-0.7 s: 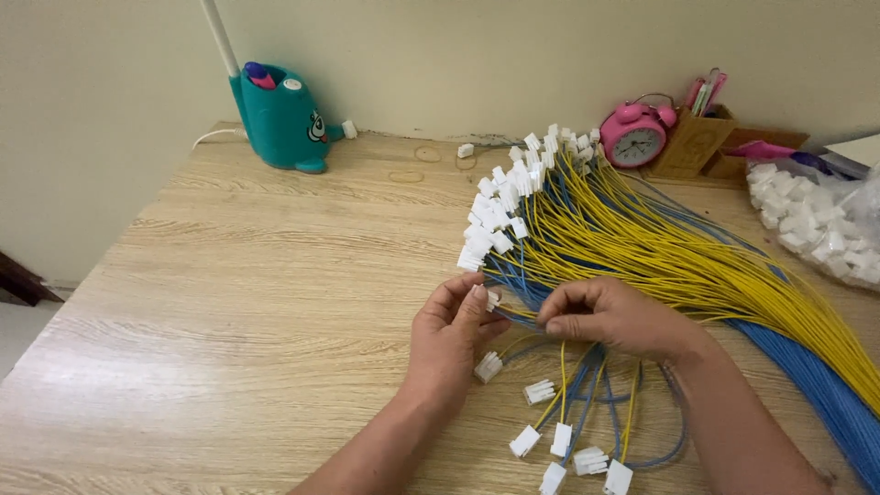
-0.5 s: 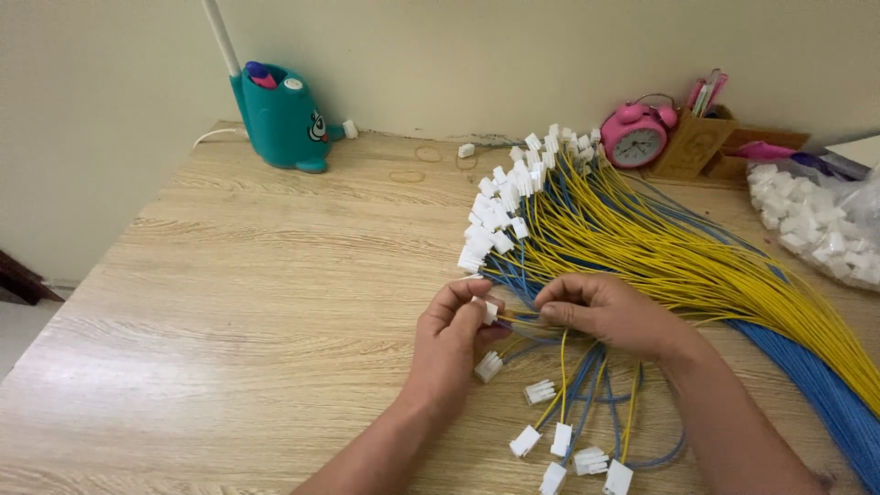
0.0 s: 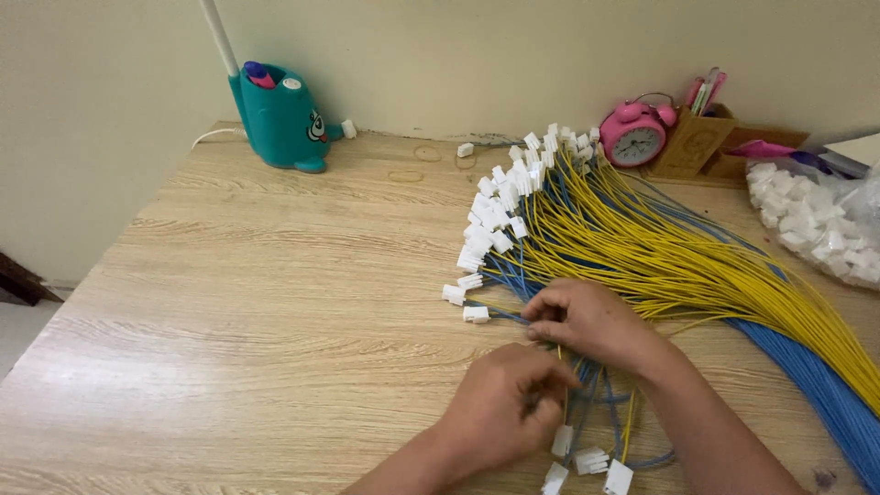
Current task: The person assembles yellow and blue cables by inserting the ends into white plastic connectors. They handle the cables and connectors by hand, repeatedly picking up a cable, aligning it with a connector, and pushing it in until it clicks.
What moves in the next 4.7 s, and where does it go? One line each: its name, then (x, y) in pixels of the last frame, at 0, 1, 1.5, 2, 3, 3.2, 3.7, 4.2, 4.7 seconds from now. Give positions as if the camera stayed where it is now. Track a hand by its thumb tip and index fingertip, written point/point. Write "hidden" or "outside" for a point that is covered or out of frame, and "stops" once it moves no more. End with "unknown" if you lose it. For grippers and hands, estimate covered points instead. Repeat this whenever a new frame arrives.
yellow and blue cable with white connector: (491, 342) (502, 415) stops
yellow and blue cable with white connector: (476, 315) (477, 301) (478, 293) (500, 324) (493, 378) stops
yellow and blue cable with white connector: hidden hidden hidden hidden (490, 305) (492, 312) (508, 355) (488, 343) (488, 343)
left hand: (542, 398)/(575, 390) (476, 298)/(453, 275) (470, 287)/(484, 294) (486, 298)/(512, 311) (480, 304)/(485, 279) (481, 310)/(490, 288) (487, 339)/(507, 296) (473, 302)/(452, 271) (456, 274)/(448, 253)
right hand: (529, 337)/(526, 323) (552, 295)/(551, 299) (546, 306)/(547, 315) (524, 323)/(518, 313) (528, 305)/(530, 312) (533, 299)/(530, 300) (518, 293)/(542, 282) (550, 270)/(541, 265) (549, 294)/(540, 289)

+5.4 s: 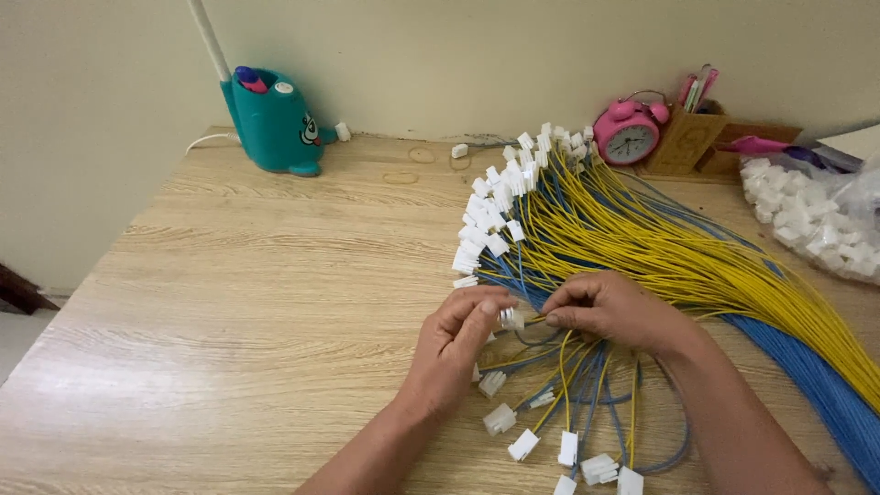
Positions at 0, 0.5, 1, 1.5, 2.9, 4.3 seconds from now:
yellow and blue cable with white connector: (512, 319) (542, 401) (548, 418) (541, 414) stops
yellow and blue cable with white connector: (516, 231) (516, 231) (516, 231) (506, 244) (576, 398) hidden
yellow and blue cable with white connector: (496, 245) (496, 245) (496, 245) (496, 245) (496, 245) (571, 344)
left hand: (493, 302)/(516, 306) (547, 367)/(550, 390) (560, 392)/(548, 399) (550, 370)/(550, 382) (564, 405)/(579, 381) (536, 355)/(552, 335)
right hand: (549, 322)/(543, 321) (552, 290)/(544, 290) (541, 285)/(554, 286) (545, 289)/(553, 292) (552, 296)/(543, 287) (546, 287)/(536, 283)

